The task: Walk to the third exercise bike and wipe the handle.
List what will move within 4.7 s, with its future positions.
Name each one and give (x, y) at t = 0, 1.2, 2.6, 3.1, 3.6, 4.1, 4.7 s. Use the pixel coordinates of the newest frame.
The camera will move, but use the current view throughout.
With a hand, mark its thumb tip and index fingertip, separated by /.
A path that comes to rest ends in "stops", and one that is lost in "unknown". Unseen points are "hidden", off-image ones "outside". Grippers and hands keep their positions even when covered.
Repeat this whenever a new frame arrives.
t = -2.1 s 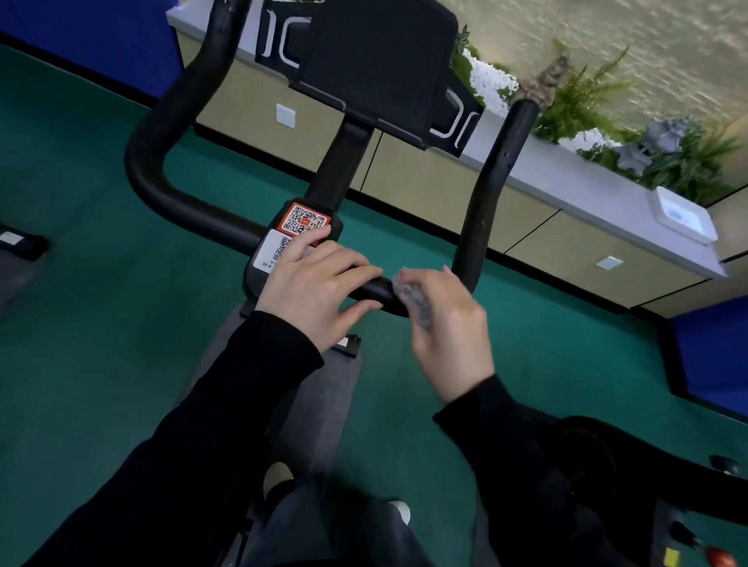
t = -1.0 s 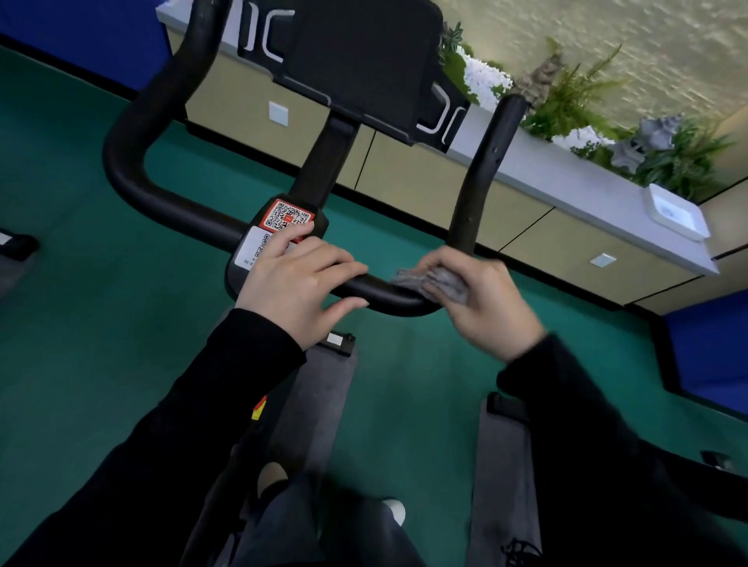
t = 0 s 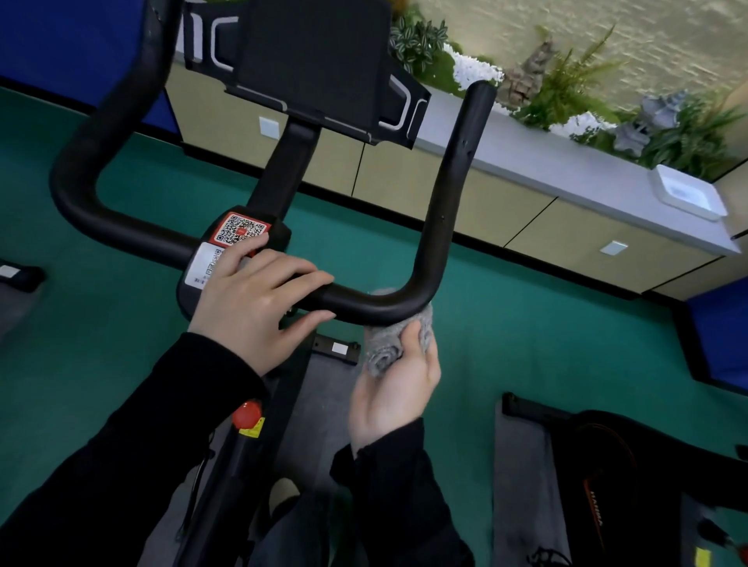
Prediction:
gray cleaning cloth: (394, 337) (427, 240) (427, 221) (448, 229) (462, 243) (432, 276) (455, 244)
left hand: (329, 298)/(321, 273) (397, 309)/(373, 295) (438, 286)/(406, 287) (439, 280)/(406, 282) (438, 281)/(403, 284) (437, 281)/(404, 281) (442, 263)/(401, 272)
right hand: (407, 325)/(410, 305) (432, 252)/(413, 255) (424, 223)/(410, 228) (447, 248)/(440, 221) (456, 247)/(473, 219) (439, 263)/(423, 254) (455, 231)/(450, 216)

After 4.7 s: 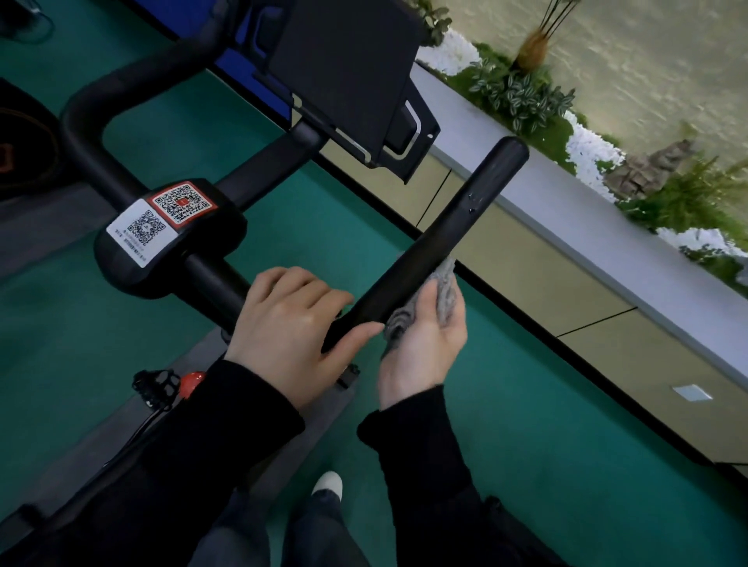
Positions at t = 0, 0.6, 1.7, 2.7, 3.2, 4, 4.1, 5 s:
gray cleaning cloth: (425, 304) (442, 262) (411, 235) (456, 227) (494, 211) (481, 230) (466, 238) (462, 257)
left hand: (374, 316)/(339, 308) (395, 306)/(366, 292) (389, 307)/(365, 304) (424, 280)/(390, 271) (419, 284)/(391, 277) stops
right hand: (428, 289)/(435, 273) (434, 288)/(441, 246) (390, 245)/(392, 242) (459, 250)/(456, 218) (490, 210)/(516, 192) (483, 230)/(491, 224) (462, 238)/(474, 227) (468, 233)/(465, 220)

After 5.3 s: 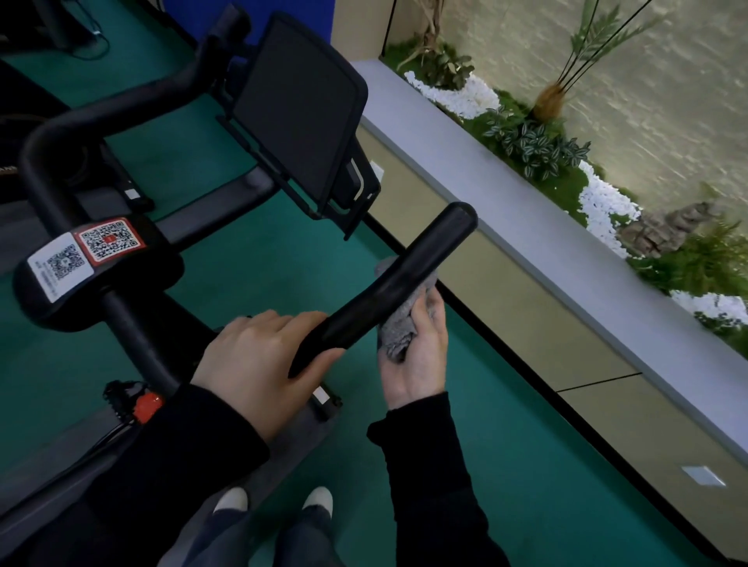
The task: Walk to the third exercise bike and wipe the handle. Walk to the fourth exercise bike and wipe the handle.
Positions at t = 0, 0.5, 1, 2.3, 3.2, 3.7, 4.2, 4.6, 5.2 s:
gray cleaning cloth: (403, 312) (437, 294) (479, 213) (413, 226) (470, 247) (436, 301) (485, 376) (577, 506) outside
left hand: (349, 347)/(329, 326) (387, 309)/(374, 277) (387, 308)/(375, 275) (385, 308)/(374, 276) (385, 313)/(373, 283) (383, 313)/(371, 281) (388, 315)/(366, 265) (474, 410)/(477, 344) outside/(558, 565)
right hand: (410, 290)/(408, 280) (444, 277)/(452, 269) (476, 217)/(476, 199) (395, 240)/(384, 247) (478, 232)/(471, 218) (440, 281)/(440, 270) (494, 369)/(510, 346) (584, 486)/(610, 483) outside

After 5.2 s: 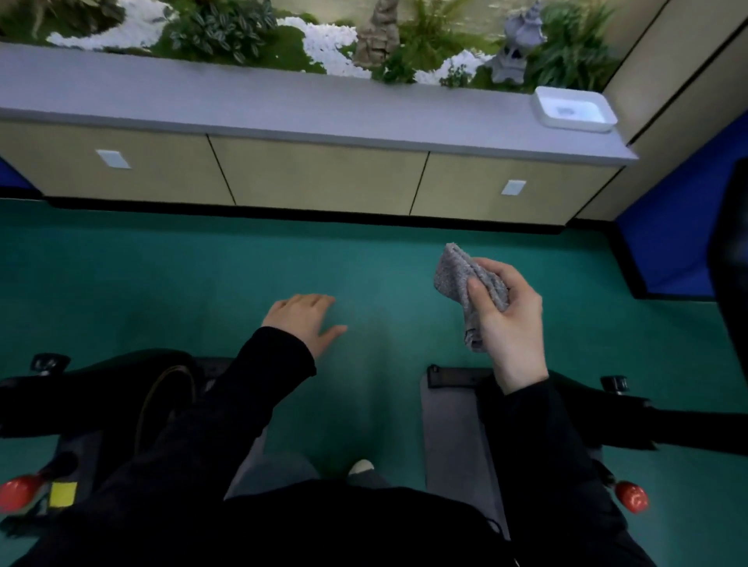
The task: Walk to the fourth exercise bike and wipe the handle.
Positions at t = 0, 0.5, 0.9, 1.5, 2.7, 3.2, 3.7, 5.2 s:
gray cleaning cloth: (467, 289) (455, 242) (396, 144) (340, 94) (154, 23) (53, 17) outside outside
left hand: (345, 319)/(331, 291) (348, 293)/(330, 261) (331, 215)/(310, 192) (275, 172)/(252, 167) (137, 113)/(103, 118) (87, 113)/(56, 131) (15, 76)/outside outside
right hand: (469, 279)/(469, 260) (455, 235)/(453, 220) (397, 141)/(394, 125) (336, 89)/(329, 83) (149, 23)/(137, 15) (48, 15)/(34, 14) outside outside

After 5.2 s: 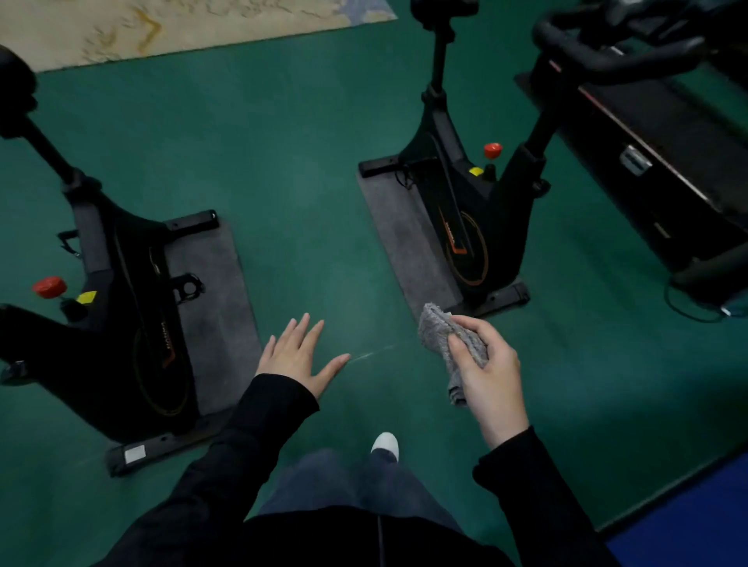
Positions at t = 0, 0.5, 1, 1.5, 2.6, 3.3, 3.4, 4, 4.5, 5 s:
gray cleaning cloth: (449, 345) (424, 240) (332, 142) (237, 105) (114, 66) outside outside outside outside outside
left hand: (345, 352)/(318, 315) (323, 294)/(292, 273) (273, 202)/(242, 191) (210, 189)/(175, 197) (145, 178)/(115, 204) (110, 236)/(101, 274) (105, 243)/(100, 282) (48, 241)/(55, 283) outside outside
right hand: (450, 339)/(445, 321) (424, 236)/(417, 222) (332, 142)/(323, 130) (234, 104)/(221, 96) (109, 67)/(94, 63) outside outside outside outside outside

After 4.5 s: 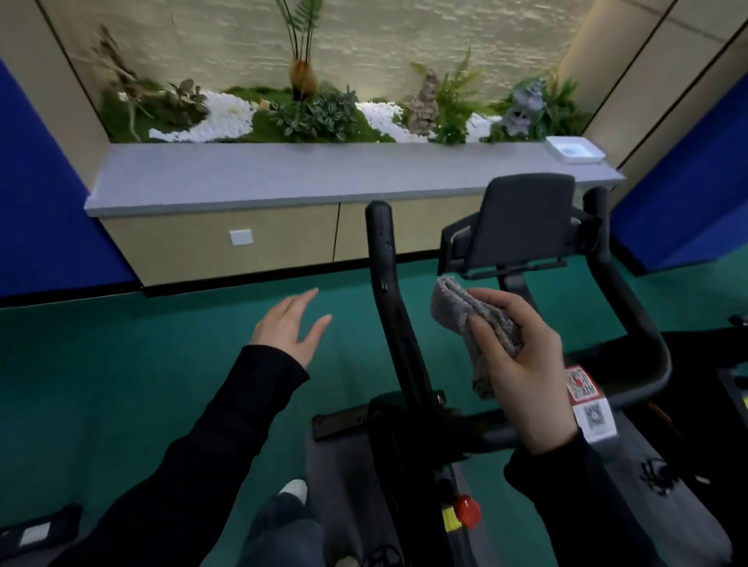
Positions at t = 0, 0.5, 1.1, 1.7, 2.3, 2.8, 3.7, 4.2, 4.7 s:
gray cleaning cloth: (471, 324) (384, 178) (390, 206) (398, 231) (371, 211) (354, 245) (362, 208) (403, 240) (402, 271)
left hand: (326, 313)/(313, 285) (367, 237)/(365, 216) (374, 246)/(369, 217) (374, 249)/(370, 223) (380, 267)/(374, 259) (383, 284)/(380, 277) (372, 265)/(372, 262) (373, 256)/(372, 247) (370, 250)/(371, 244)
right hand: (470, 318)/(464, 297) (387, 178)/(375, 163) (388, 195)/(378, 188) (394, 233)/(400, 216) (393, 226)/(373, 221) (365, 247)/(360, 260) (384, 220)/(366, 208) (398, 223)/(387, 208) (399, 247)/(385, 239)

